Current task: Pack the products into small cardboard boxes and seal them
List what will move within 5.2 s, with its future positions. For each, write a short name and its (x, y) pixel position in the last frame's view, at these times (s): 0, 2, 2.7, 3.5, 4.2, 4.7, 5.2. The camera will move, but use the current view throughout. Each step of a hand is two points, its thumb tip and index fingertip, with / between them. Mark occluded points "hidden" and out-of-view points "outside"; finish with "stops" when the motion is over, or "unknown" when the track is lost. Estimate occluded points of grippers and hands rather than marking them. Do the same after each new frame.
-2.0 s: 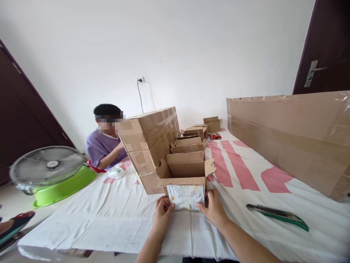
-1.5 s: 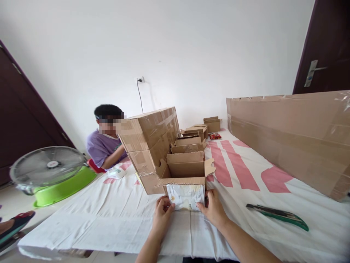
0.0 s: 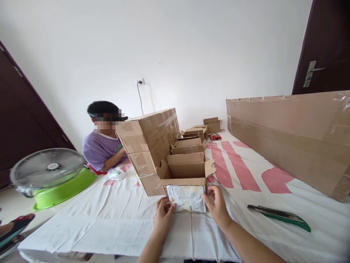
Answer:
small taped cardboard box: hidden (132, 204) (132, 204) (132, 204) (134, 206) (157, 224) (163, 226)
white plastic packet: (186, 199) (192, 195) stops
right hand: (206, 194)/(209, 190) (174, 230)/(168, 209) (183, 220)/(179, 220) (183, 221)/(180, 222) (183, 222)/(181, 225) (187, 210)/(182, 201) (191, 207)/(183, 202)

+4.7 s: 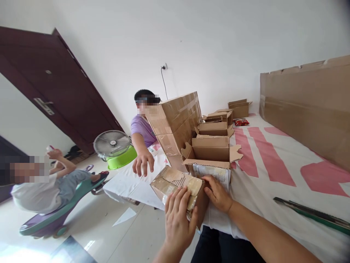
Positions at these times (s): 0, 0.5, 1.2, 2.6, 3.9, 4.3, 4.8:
small taped cardboard box: (179, 193) (184, 196) (188, 196) (200, 204) (227, 215) stops
green utility knife: (314, 214) (314, 214) (314, 214) (314, 214) (258, 204) (328, 216) (319, 223)
left hand: (193, 206)/(191, 190) (160, 204)/(155, 195) (173, 188)/(178, 183) (173, 189)/(177, 175) (195, 195)/(198, 177) stops
right hand: (205, 187)/(201, 179) (209, 186)/(202, 180) (208, 185)/(202, 180) (232, 188)/(227, 184) (291, 211)/(272, 200) (349, 226)/(340, 212) (256, 179)/(253, 176)

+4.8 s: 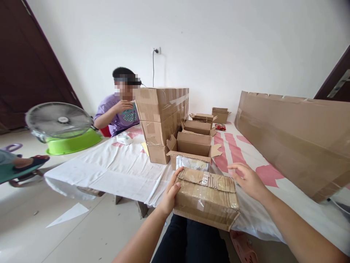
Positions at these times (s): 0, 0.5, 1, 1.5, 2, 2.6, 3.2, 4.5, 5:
small taped cardboard box: (206, 198) (205, 199) (205, 198) (205, 198) (204, 197) (207, 199) (207, 200) (188, 187) (187, 183)
yellow snack box: hidden hidden hidden hidden hidden (206, 189) (207, 182) (241, 175) (213, 221)
left hand: (179, 182)/(182, 168) (179, 182)/(182, 168) (179, 181)/(182, 168) (178, 181)/(180, 168) (179, 181)/(180, 169) (186, 202)/(180, 208) (186, 201)/(187, 197) (186, 211)/(193, 206) (190, 217)/(192, 203)
right hand: (230, 171)/(227, 169) (218, 188)/(218, 194) (264, 218)/(266, 221) (246, 203)/(240, 199) (219, 203)/(218, 182) (220, 192)/(216, 188) (220, 189)/(219, 179) (254, 187)/(256, 175) (235, 227)/(228, 199)

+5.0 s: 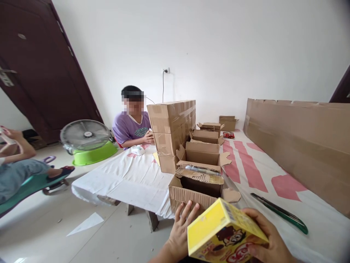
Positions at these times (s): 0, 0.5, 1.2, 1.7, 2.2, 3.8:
small taped cardboard box: (198, 193) (197, 193) (199, 189) (201, 183) (202, 177) (203, 170)
yellow snack box: (227, 235) (215, 231) (213, 229) (215, 222) (216, 219) (202, 192)
left hand: (203, 230)/(204, 215) (205, 238)/(205, 215) (205, 237)/(207, 213) (205, 228)/(210, 204) (205, 213)/(208, 192) (193, 196)/(188, 182)
right hand: (251, 243)/(242, 212) (233, 239)/(228, 215) (229, 235)/(225, 217) (231, 229)/(229, 216) (232, 226)/(231, 214) (210, 200)/(217, 192)

